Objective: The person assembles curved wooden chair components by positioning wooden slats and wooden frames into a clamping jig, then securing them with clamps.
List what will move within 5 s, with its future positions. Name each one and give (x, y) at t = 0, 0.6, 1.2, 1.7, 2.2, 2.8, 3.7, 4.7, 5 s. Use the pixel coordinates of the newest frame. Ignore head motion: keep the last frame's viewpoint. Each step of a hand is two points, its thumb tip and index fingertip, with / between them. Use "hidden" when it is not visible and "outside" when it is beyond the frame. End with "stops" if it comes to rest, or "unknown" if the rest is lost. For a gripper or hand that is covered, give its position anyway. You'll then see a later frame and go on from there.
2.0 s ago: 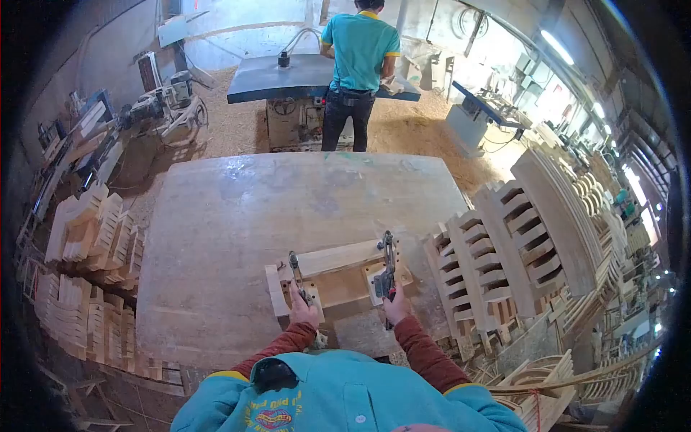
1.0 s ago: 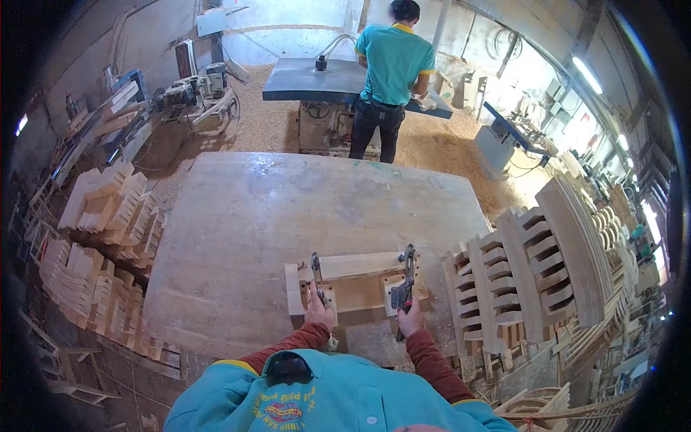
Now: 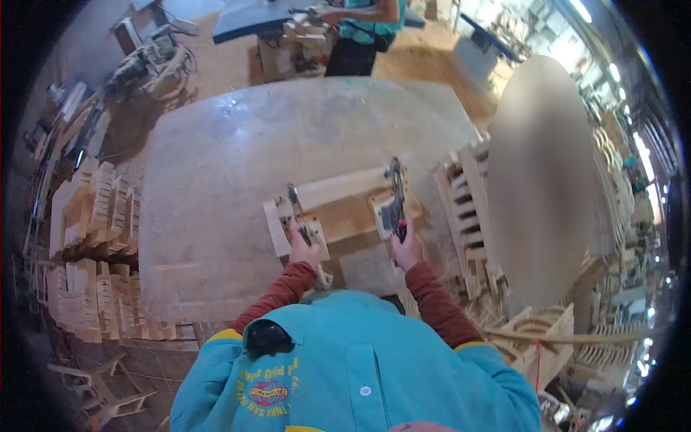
wooden clamping jig with a red-and-black handle: (340, 216) (348, 200) (368, 181) (364, 184) (364, 183) (366, 179) (336, 109) stops
wooden clamping jig with white-wrapped handles: (308, 26) (308, 26) (308, 26) (308, 26) (308, 26) (249, 133) (245, 150) (256, 252) (288, 272)
curved wooden slat: (341, 188) (340, 175) (356, 161) (353, 166) (352, 165) (354, 162) (335, 110) stops
curved wooden slat: hidden (288, 91) (288, 91) (288, 91) (288, 91) (232, 135) (219, 144) (228, 240) (269, 247)
left hand: (314, 241)/(291, 216) (341, 254)/(323, 234) (340, 235)/(344, 229) (333, 242)/(337, 235) (288, 181)/(291, 170) (290, 96)/(281, 88) (264, 176)/(267, 162) (256, 316)/(245, 311) (243, 308)/(219, 285)
right hand: (397, 235)/(407, 216) (410, 207)/(415, 189) (427, 168)/(432, 157) (427, 168)/(431, 157) (426, 167)/(430, 156) (426, 167)/(431, 154) (418, 140)/(425, 118) (288, 208)/(292, 218) (332, 295)/(346, 297)

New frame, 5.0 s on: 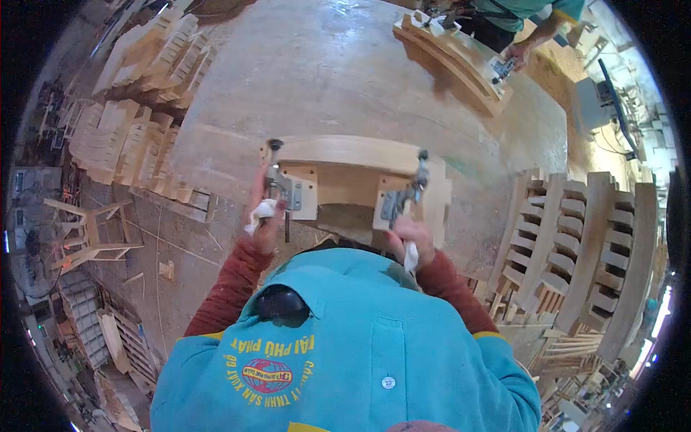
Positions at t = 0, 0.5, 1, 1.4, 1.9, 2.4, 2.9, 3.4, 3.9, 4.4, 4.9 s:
wooden clamping jig with white-wrapped handles: (351, 186) (377, 193) (362, 197) (374, 192) (387, 201) (388, 197) (381, 198) (381, 198) (381, 198) (372, 203) (372, 200)
curved wooden slat: (348, 150) (388, 162) (356, 161) (402, 113) (501, 201) (495, 235) stops
curved wooden slat: hidden hidden hidden hidden hidden (650, 310) (651, 284) (555, 265) (436, 109) (385, 168) (391, 165)
left hand: (284, 201)/(269, 165) (321, 190)/(317, 151) (317, 210)/(304, 174) (318, 210)/(309, 173) (317, 195)/(302, 167) (310, 179)/(290, 150) (292, 237)/(283, 156) (570, 209)/(555, 161) (427, 96)/(422, 92) (387, 159)/(396, 155) (375, 155)/(387, 151)
right hand: (386, 235)/(397, 244) (407, 249)/(414, 247) (379, 185)/(360, 138) (417, 136)/(396, 92) (485, 218)/(499, 200) (645, 297)/(658, 291) (637, 314)/(650, 307) (582, 283)/(580, 266) (456, 274)/(479, 243) (437, 245)/(434, 240) (439, 245)/(427, 246)

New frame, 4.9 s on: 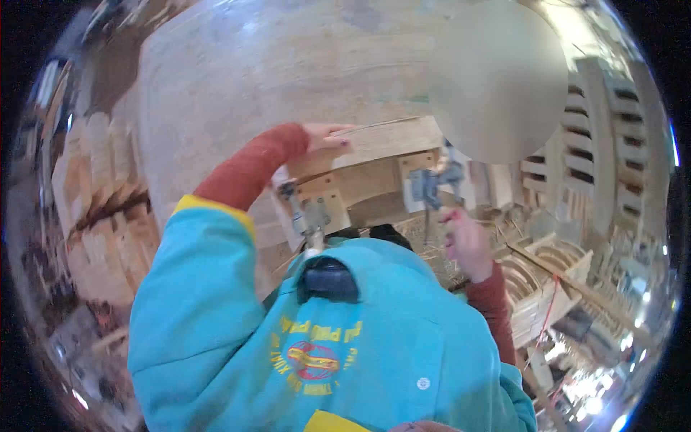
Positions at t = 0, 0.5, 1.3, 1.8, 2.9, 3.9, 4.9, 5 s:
wooden clamping jig with white-wrapped handles: (367, 181) (374, 177) (368, 172) (364, 172) (364, 157) (423, 11) (427, 3) (427, 3)
curved wooden slat: (367, 144) (370, 142) (369, 149) (368, 144) (354, 128) outside outside outside
left hand: (346, 144)/(355, 129) (346, 145)/(353, 131) (280, 208)/(281, 202) (322, 244)/(311, 229) (321, 221)/(312, 219) (338, 114)/(327, 97) (301, 218)/(273, 215) (302, 218)/(275, 215)
right hand: (456, 218)/(445, 220) (439, 216)/(458, 190) (422, 211)/(439, 180) (421, 209)/(431, 177) (418, 178)/(423, 142) (477, 16)/(484, 10) unknown

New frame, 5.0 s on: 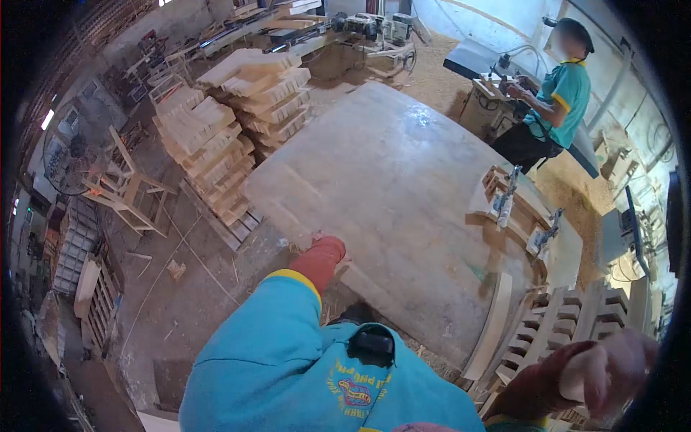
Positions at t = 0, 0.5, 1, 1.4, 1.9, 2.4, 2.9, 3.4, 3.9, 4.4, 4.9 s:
wooden clamping jig with a red-and-black handle: (497, 91) (497, 91) (497, 91) (497, 91) (497, 91) (452, 120) (403, 153) (323, 194) (345, 224) (379, 249) (381, 247)
curved wooden slat: hidden hidden (400, 131) (400, 131) (400, 131) (412, 127) (391, 149) (349, 185) (359, 200) (399, 225) (385, 216)
left hand: (349, 259)/(334, 243) (350, 260)/(334, 244) (349, 260)/(334, 242) (349, 246)/(339, 237) (408, 158)/(409, 154) (438, 194)/(439, 188) (387, 234)/(378, 232) (312, 245)/(308, 236) (320, 246)/(315, 235) (369, 267)/(362, 246) (358, 249)/(353, 235)

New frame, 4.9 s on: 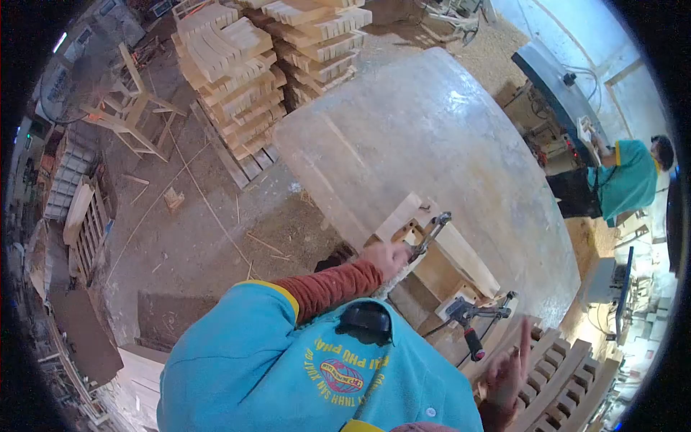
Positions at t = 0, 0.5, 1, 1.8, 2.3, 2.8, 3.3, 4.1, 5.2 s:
wooden clamping jig with a red-and-black handle: (437, 272) (437, 268) (441, 266) (447, 267) (465, 278) stops
curved wooden slat: (464, 257) (455, 250) (466, 243) (475, 239) (486, 265) (426, 150) (371, 135) (393, 120) (393, 120)
curved wooden slat: (502, 346) (502, 346) (502, 346) (502, 346) (502, 346) (499, 337) (484, 344) (521, 275) (523, 254)
left hand: (407, 258)/(403, 238) (401, 229)/(396, 211) (420, 223)/(416, 204) (413, 231)/(412, 211) (435, 243)/(460, 223) (374, 159)/(376, 138) (325, 151)/(324, 132) (466, 141)/(482, 117) (512, 241)/(541, 242)
right hand: (509, 345)/(498, 330) (404, 267)/(387, 272) (409, 264)/(390, 274) (417, 267)/(401, 278) (494, 331)/(497, 325) (484, 354)/(495, 358) (459, 359)/(469, 363) (519, 345)/(549, 329) (515, 299)/(519, 296)

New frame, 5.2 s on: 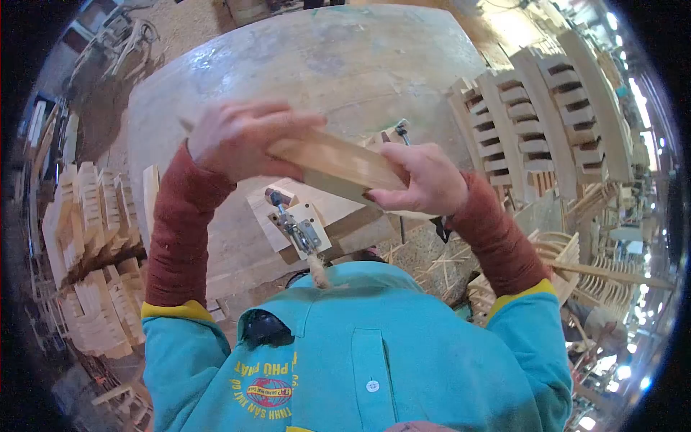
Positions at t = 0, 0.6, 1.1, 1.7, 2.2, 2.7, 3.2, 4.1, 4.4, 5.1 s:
wooden clamping jig with a red-and-black handle: (324, 205) (324, 205) (324, 205) (324, 205) (324, 205) (324, 205) (351, 193) (348, 193) (349, 195) (341, 196)
curved wooden slat: (313, 157) (295, 125) (254, 144) (292, 123) (312, 125) (256, 75) (336, 151) (341, 163) (336, 165) (329, 165)
thin wood splinter: hidden (311, 103) (460, 98) (473, 141) (347, 89) hidden hidden hidden hidden hidden
left hand: (285, 175)/(308, 119) (260, 152)/(299, 139) (205, 150)/(255, 130) (248, 141)/(294, 134) (285, 150)/(333, 147) (242, 73)/(247, 77) (323, 151)/(324, 138) (334, 155)/(335, 143) (333, 161)/(333, 149) (325, 260)/(310, 245)
right hand: (373, 198)/(382, 168) (326, 187)/(321, 179) (439, 132)/(421, 153) (422, 165)/(403, 176) (349, 145)/(349, 155) (535, 205)/(533, 211) (434, 207)/(428, 197) (416, 229)/(420, 205) (399, 223)/(405, 218) (394, 222)/(396, 224)

